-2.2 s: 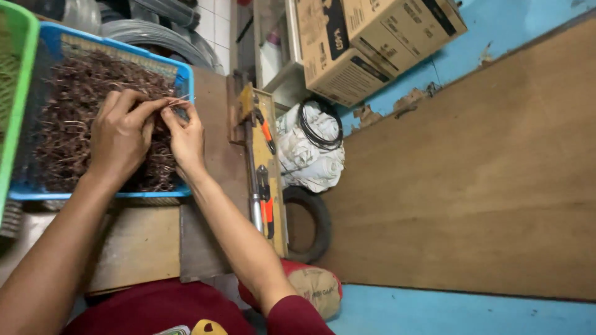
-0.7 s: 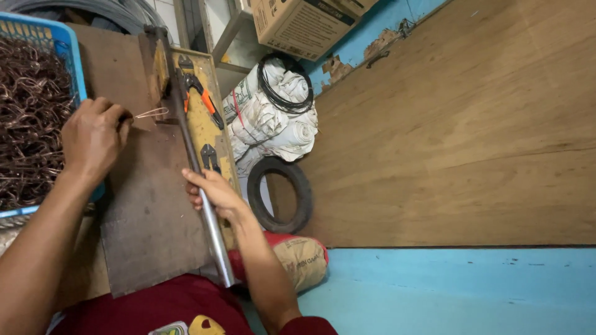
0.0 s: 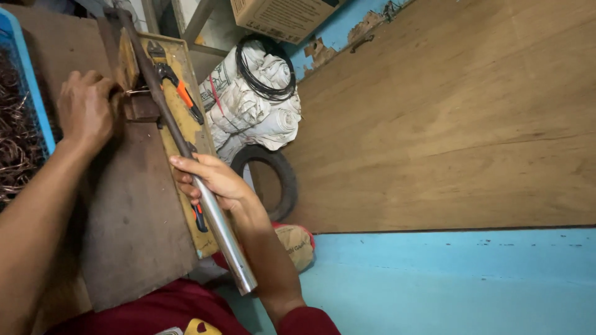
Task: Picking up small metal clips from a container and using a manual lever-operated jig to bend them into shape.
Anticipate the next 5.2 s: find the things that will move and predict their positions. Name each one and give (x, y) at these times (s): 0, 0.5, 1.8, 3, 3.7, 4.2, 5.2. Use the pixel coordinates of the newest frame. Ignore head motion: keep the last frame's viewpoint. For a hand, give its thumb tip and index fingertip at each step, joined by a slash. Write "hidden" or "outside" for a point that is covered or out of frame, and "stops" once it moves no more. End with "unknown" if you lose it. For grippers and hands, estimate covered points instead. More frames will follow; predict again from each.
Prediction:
long metal jig lever with silver handle: (184, 151) (171, 156) (171, 157) (167, 139) (162, 150) (165, 158) (176, 160)
small copper wire clip: (135, 92) (124, 85) (121, 81) (121, 81) (123, 83) (124, 84) (136, 102)
left hand: (121, 93)/(114, 90) (122, 79)/(118, 73) (189, 136)/(182, 136) (186, 144)/(182, 148) (171, 138)/(161, 135) (119, 85)/(118, 79) (122, 102)/(122, 101)
right hand: (171, 160)/(186, 172) (157, 181)/(172, 189) (169, 188)/(177, 186) (181, 199)/(182, 195) (159, 183)/(165, 183) (156, 190)/(165, 193) (154, 181)/(174, 186)

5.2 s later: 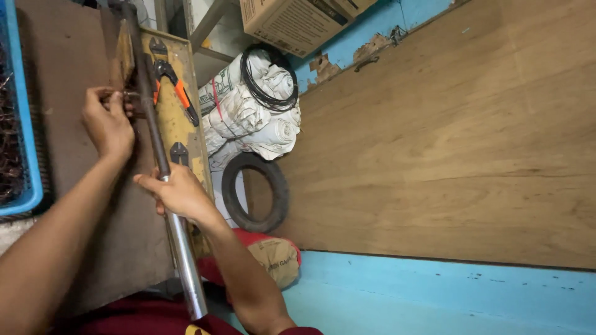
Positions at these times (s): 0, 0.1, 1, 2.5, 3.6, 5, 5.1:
long metal jig lever with silver handle: (160, 158) (160, 155) (152, 158) (152, 158) (152, 158) (172, 154) (179, 153)
small copper wire clip: (128, 95) (127, 102) (74, 124) hidden hidden hidden hidden
small copper wire clip: hidden hidden hidden hidden outside (117, 102) (122, 101)
left hand: (115, 94)/(114, 92) (107, 105)/(105, 101) (65, 119)/(61, 111) outside outside (95, 98)/(97, 92) (97, 100)/(95, 98)
right hand: (135, 178)/(155, 185) (136, 177)/(155, 185) (99, 131)/(99, 115) outside outside (158, 172)/(160, 167) (161, 170)/(163, 159)

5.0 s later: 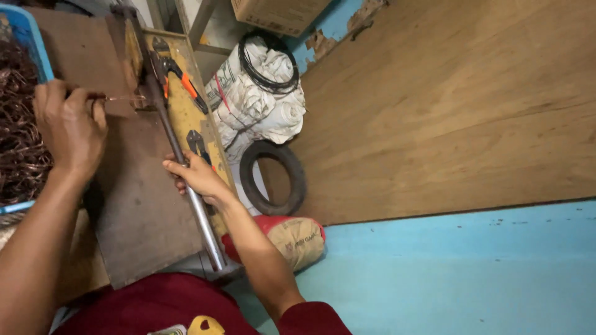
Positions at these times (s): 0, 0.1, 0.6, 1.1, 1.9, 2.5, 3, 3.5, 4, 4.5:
long metal jig lever with silver handle: (175, 144) (180, 142) (186, 139) (182, 143) (179, 144) (173, 147) stops
small copper wire clip: (114, 99) (119, 98) (131, 86) (132, 88) (133, 90) (123, 79) stops
left hand: (96, 101)/(96, 95) (98, 103)/(96, 101) (107, 92)/(111, 82) (110, 94)/(114, 87) (117, 94)/(121, 87) (114, 84)/(121, 75) (118, 92)/(84, 81) (184, 129)/(175, 131) (182, 136)/(179, 137) (189, 142)/(184, 142)
right hand: (165, 163)/(167, 159) (166, 159)/(168, 151) (166, 151)/(166, 141) (164, 158)/(166, 146) (161, 161)/(164, 150) (158, 172)/(169, 163) (162, 172)/(170, 176) (157, 185)/(167, 185) (169, 190)/(173, 186) (173, 190)/(175, 189)

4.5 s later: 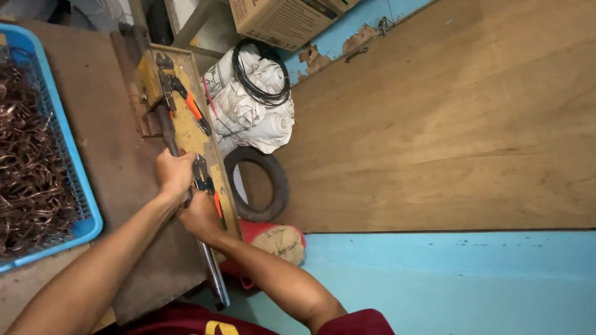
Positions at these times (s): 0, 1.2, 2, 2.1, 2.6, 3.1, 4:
long metal jig lever with silver handle: (179, 167) (183, 167) (180, 182) (189, 181) (195, 181) (185, 171) (188, 166)
small copper wire clip: (141, 98) hidden (139, 104) (136, 104) (145, 130) (172, 146) hidden
left hand: (192, 155)/(186, 155) (201, 149)/(195, 154) (119, 88)/(115, 92) (116, 90)/(111, 90) (117, 122)/(114, 122) (150, 132)/(147, 129) outside
right hand: (180, 207)/(181, 206) (180, 203)/(185, 204) (167, 206)/(180, 207) (170, 203)/(187, 206) (178, 204)/(197, 207) (182, 206)/(188, 204) (84, 210)/(81, 172)

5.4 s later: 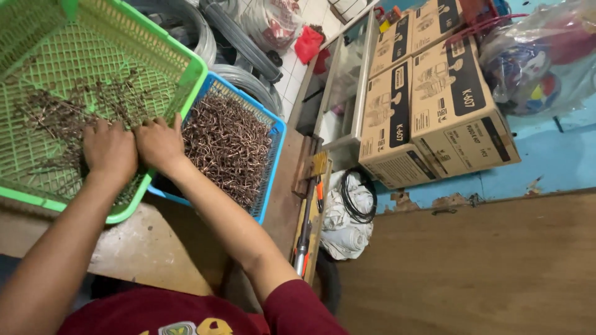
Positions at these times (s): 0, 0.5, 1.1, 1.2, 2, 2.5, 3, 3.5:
long metal jig lever with silver handle: (305, 219) (305, 219) (305, 219) (305, 219) (305, 219) (304, 224) (303, 229) (301, 234)
small copper wire clip: hidden (140, 119) (168, 113) (184, 114) (280, 165) (299, 190) (307, 188) (306, 191)
left hand: (127, 142)/(126, 143) (127, 123)/(128, 121) (162, 116)/(159, 108) (176, 117)/(178, 113) (278, 156)/(273, 148) (299, 187)/(296, 184) (292, 194)/(294, 188) (292, 188)/(287, 188)
right hand: (138, 133)/(138, 136) (141, 128)/(138, 118) (178, 117)/(176, 112) (194, 119)/(191, 116) (287, 169)/(286, 164) (292, 190)/(297, 187) (300, 188)/(301, 188) (303, 210)/(309, 204)

